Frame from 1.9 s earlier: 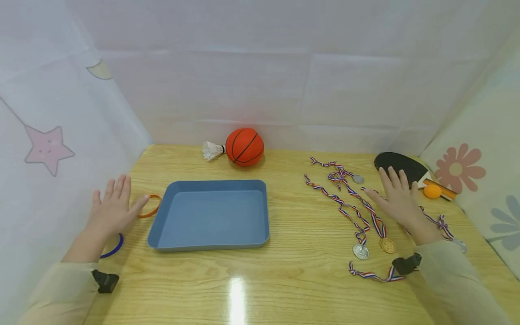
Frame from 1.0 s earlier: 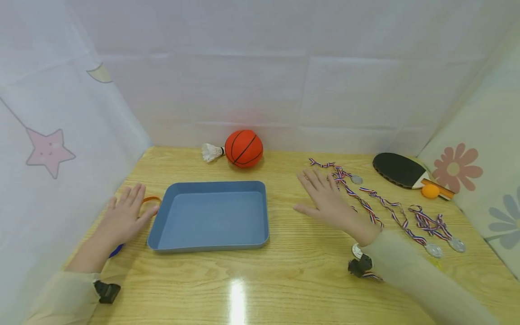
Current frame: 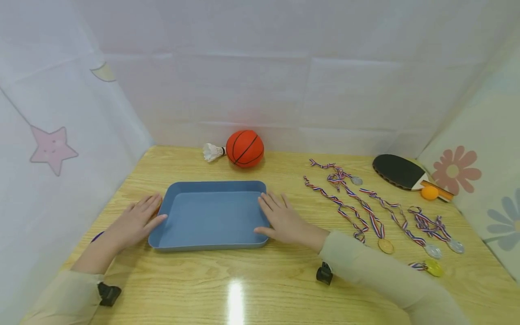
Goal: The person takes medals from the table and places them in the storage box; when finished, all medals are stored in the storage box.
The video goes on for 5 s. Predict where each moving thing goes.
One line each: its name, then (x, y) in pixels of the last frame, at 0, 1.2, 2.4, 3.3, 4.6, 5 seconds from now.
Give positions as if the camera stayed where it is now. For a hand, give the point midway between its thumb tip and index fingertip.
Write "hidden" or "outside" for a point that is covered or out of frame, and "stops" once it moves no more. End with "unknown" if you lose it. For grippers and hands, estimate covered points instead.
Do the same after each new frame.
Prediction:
blue plastic tray: (211, 216) (251, 212) (272, 215) stops
silver medal with striped ribbon: (357, 181) (357, 181) (357, 181) (357, 181) (358, 180) (354, 166)
left hand: (157, 206) (200, 203) unknown

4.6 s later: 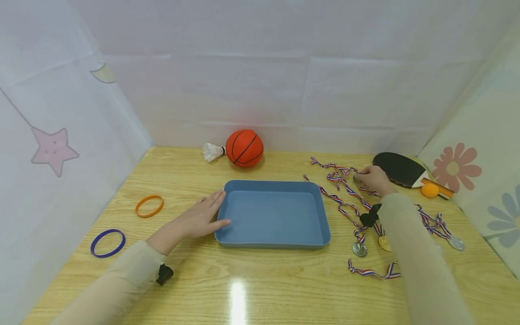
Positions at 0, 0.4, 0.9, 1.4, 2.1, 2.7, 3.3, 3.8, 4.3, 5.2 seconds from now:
silver medal with striped ribbon: (357, 178) (354, 164) (351, 152) (334, 155) (274, 177) (241, 188) (241, 222) (232, 235) (228, 237) (228, 237)
right hand: (351, 177) (348, 161) (344, 145) (330, 149) (268, 171) (236, 181) (233, 217) (226, 229) (223, 232) (226, 225)

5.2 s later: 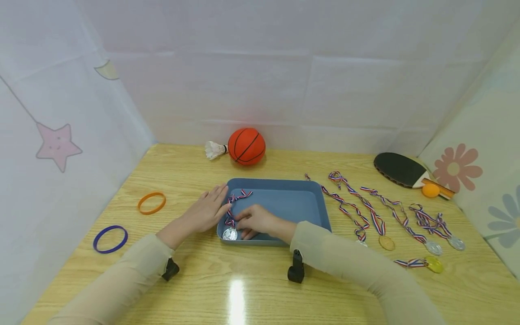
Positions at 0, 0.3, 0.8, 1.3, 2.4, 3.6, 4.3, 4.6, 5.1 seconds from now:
silver medal with striped ribbon: (362, 245) (362, 245) (362, 245) (362, 245) (360, 247) (359, 244) (371, 217) (375, 195) (370, 169)
right hand: (228, 223) (228, 221) (256, 204) (326, 209) (353, 247) (350, 245) (360, 213) (368, 191) (366, 164)

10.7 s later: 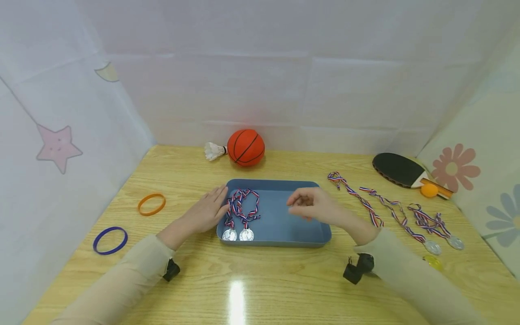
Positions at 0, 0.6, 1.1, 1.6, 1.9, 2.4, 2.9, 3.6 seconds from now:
gold medal with striped ribbon: (386, 242) (386, 242) (386, 242) (385, 241) (385, 239) (389, 220) (378, 200) (375, 182)
right hand: (283, 209) (363, 212) (377, 236) (376, 241) (378, 237) (381, 217) (375, 193) (370, 173)

